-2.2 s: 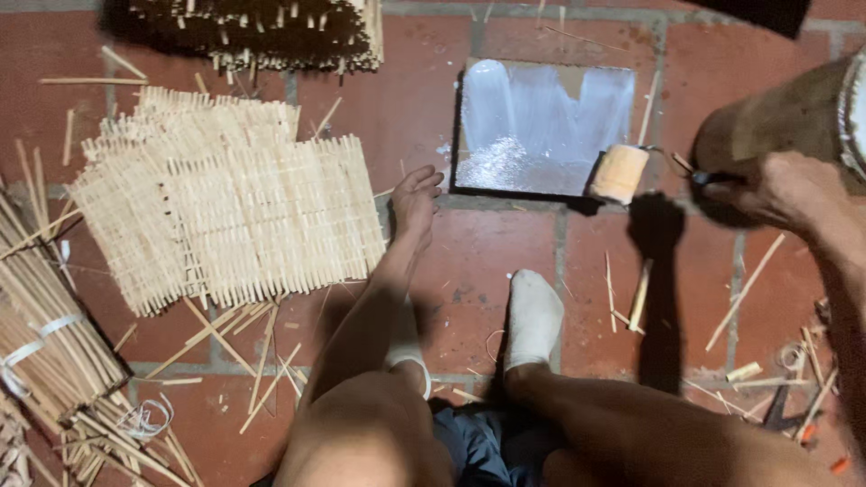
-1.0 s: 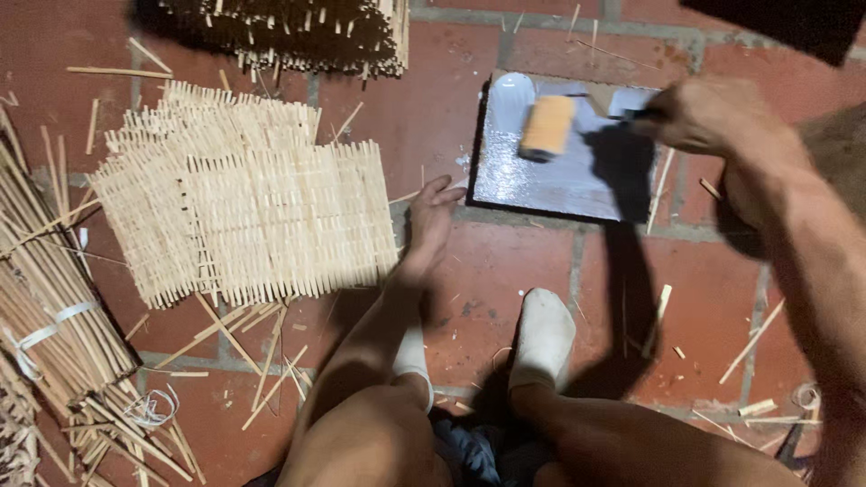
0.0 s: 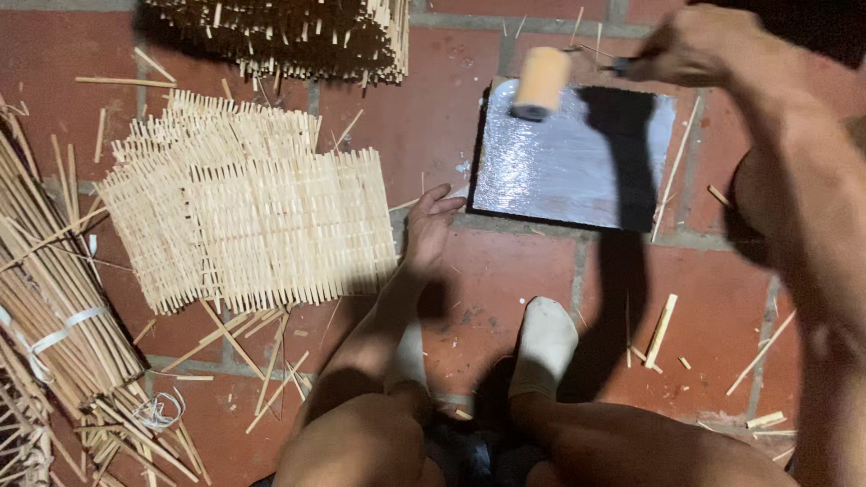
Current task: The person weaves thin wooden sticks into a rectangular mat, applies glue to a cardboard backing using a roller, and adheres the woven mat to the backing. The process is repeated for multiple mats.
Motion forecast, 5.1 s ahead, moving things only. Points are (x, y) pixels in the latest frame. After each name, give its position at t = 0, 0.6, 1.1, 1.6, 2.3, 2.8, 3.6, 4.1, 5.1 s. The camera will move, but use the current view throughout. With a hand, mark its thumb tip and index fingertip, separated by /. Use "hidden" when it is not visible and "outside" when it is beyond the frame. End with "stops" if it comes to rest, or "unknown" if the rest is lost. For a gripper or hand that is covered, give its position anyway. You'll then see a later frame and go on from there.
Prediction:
glue roller with black handle: (572, 68) (757, 85) outside hidden hidden hidden outside outside hidden
woven stick mat: (294, 230) (294, 230) (294, 230) (294, 230) (297, 211) (306, 174) (551, 164) (546, 165) (560, 158)
left hand: (453, 211)/(451, 175) (448, 207)/(448, 174) (431, 178)/(427, 164) (218, 200)/(205, 188) (234, 198)/(238, 199) (210, 206)/(198, 186) (412, 169)/(399, 150) (409, 173)/(397, 144) (451, 173)/(424, 134)
right hand: (618, 80)/(637, 58) (789, 80)/(814, 57) outside unknown

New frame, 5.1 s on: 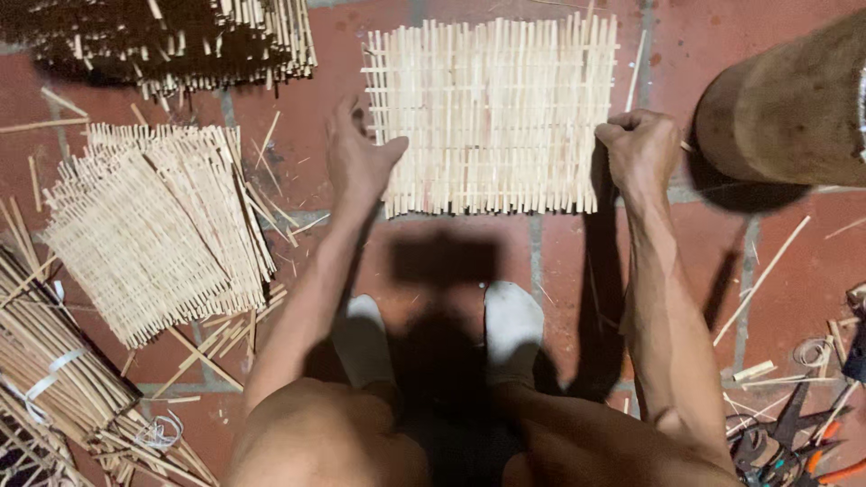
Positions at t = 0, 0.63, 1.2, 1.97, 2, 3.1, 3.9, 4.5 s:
woven stick mat: (492, 116) (494, 115) (495, 120) (503, 158) (505, 167) (517, 195) (502, 165) (594, 140)
left hand: (403, 147)/(367, 110) (449, 172)/(474, 150) (448, 175)/(469, 155) (416, 167)/(417, 148) (417, 174)/(419, 156) (408, 221)/(415, 207) (408, 184)/(411, 169) (437, 146)/(435, 134)
right hand: (607, 130)/(613, 124) (621, 131)/(623, 128) (619, 152)/(618, 150) (594, 227)/(605, 222) (596, 231)/(607, 225) (638, 215)/(647, 208) (668, 183)/(677, 176) (757, 140)/(769, 137)

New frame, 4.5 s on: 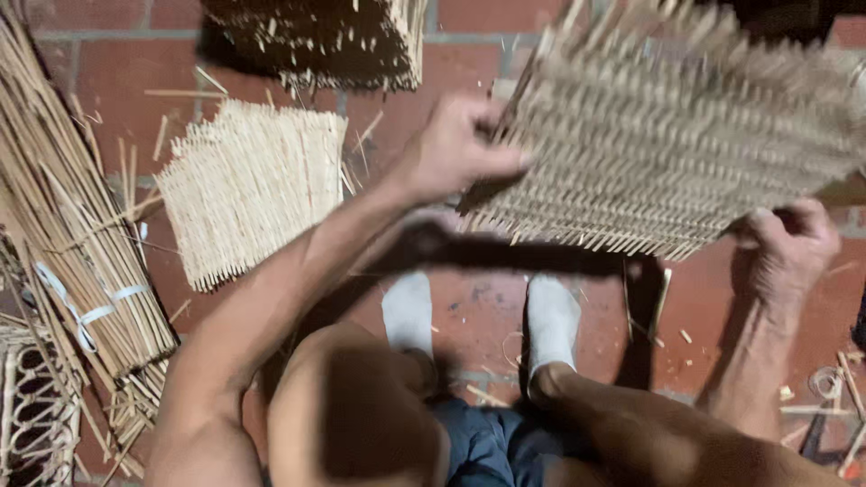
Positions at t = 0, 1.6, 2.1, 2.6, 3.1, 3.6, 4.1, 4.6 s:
rectangular cardboard sheet: hidden (673, 214) (596, 239) hidden hidden hidden hidden hidden
woven stick mat: (663, 135) (639, 215) (576, 264) (341, 39) outside outside outside outside
left hand: (523, 159)/(521, 152) (508, 220)/(514, 216) (415, 214)/(412, 194) (233, 107)/(235, 94) outside outside outside outside
right hand: (758, 213)/(767, 212) (832, 240)/(849, 196) (748, 214)/(769, 191) (522, 57)/(529, 38) outside outside outside outside

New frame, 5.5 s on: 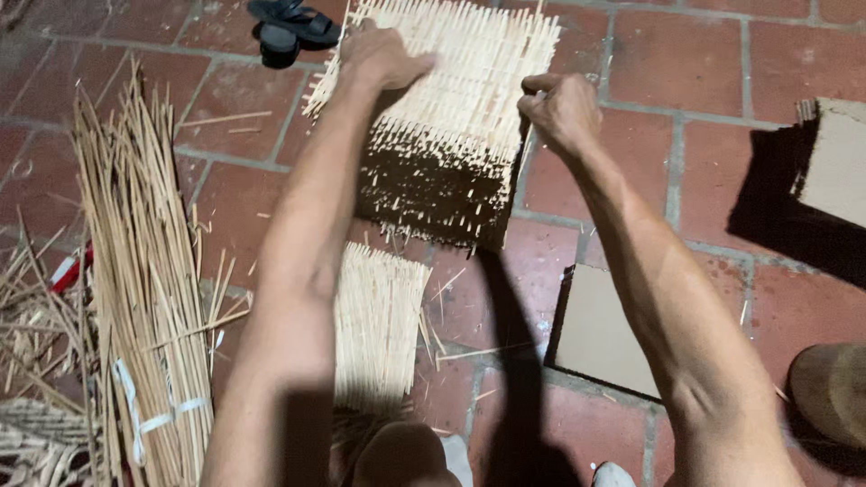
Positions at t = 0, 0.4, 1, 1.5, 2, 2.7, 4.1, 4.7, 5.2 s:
woven stick mat: (440, 70) (440, 71) (418, 107) hidden hidden hidden hidden hidden hidden
woven stick mat: (360, 335) (360, 335) (360, 335) (360, 335) (319, 321) (317, 323) (657, 358) (635, 347) (629, 341)
short flat wooden stick: hidden hidden outside outside outside outside outside (685, 476) (674, 464)
left hand: (440, 59)/(390, 38) (464, 67)/(393, 32) (485, 189)/(470, 192) (396, 343)/(394, 337) (255, 334)/(245, 339) (248, 313)/(238, 318) (571, 377)/(595, 359) (656, 372)/(666, 335) (648, 370)/(660, 340)
right hand: (534, 104)/(528, 84) (529, 88)/(532, 69) (793, 481)/(785, 463) (648, 404)/(653, 401) (599, 421)/(601, 417) (602, 416)/(605, 406) outside outside (644, 480)/(649, 479)

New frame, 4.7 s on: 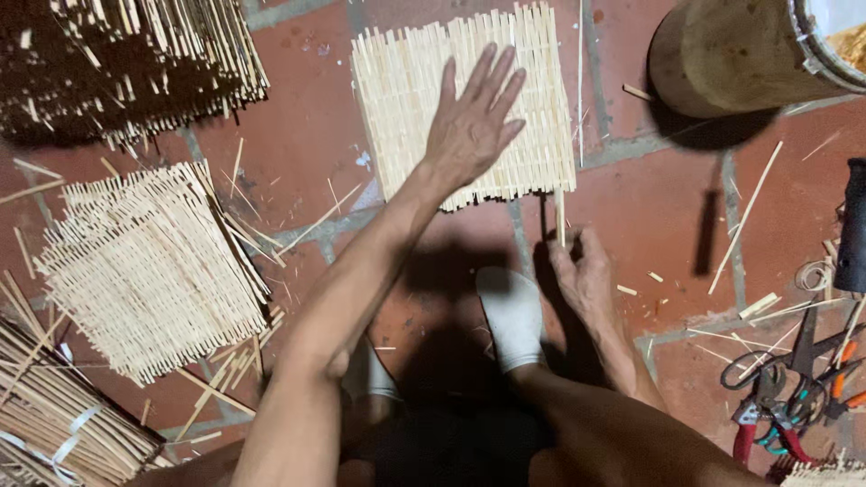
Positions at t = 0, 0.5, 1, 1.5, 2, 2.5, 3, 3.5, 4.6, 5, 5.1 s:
short flat wooden stick: (560, 221) (541, 216) (546, 214) (545, 211) (542, 214) (532, 220) (529, 201) (561, 202) (500, 198) (490, 202) (472, 207)
left hand: (518, 123)/(516, 70) (509, 125)/(511, 80) (539, 123)/(549, 83) (546, 134)/(553, 91) (534, 113)/(534, 63) (522, 117)/(526, 75) (534, 140)/(536, 84) (549, 132)/(545, 72) (510, 134)/(499, 64) (506, 118)/(494, 49) (494, 115)/(480, 49)
right hand: (553, 248)/(561, 245) (541, 238)/(547, 233) (545, 233)/(553, 226) (545, 230)/(552, 225) (546, 240)/(555, 235) (540, 237)/(547, 231) (534, 219)/(539, 219) (562, 225)/(565, 221) (514, 218)/(519, 211) (507, 223)/(512, 215) (496, 225)/(501, 217)

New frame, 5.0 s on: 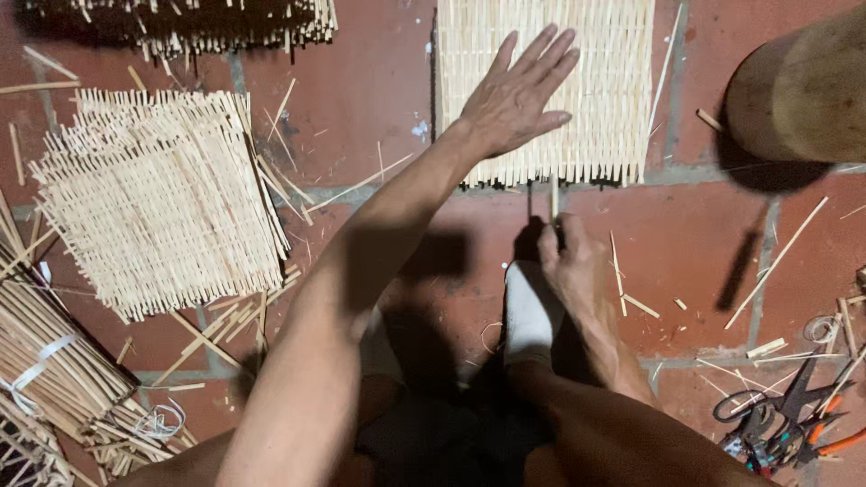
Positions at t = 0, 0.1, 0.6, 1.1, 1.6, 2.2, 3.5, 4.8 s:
short flat wooden stick: (555, 202) (535, 202) (539, 191) (508, 201) (506, 192) (481, 198) (541, 204) (602, 205)
left hand: (570, 120)/(574, 48) (558, 115)/(560, 45) (556, 112)/(558, 46) (546, 116)/(554, 49) (548, 115)/(556, 47) (542, 118)/(549, 50) (570, 125)/(572, 59) (621, 131)/(622, 67)
right hand: (548, 224)/(554, 218) (535, 224)/(541, 217) (535, 216)/(538, 213) (506, 227)/(509, 224) (511, 220)/(509, 220) (484, 220)/(488, 219) (535, 225)/(540, 220) (597, 227)/(601, 227)

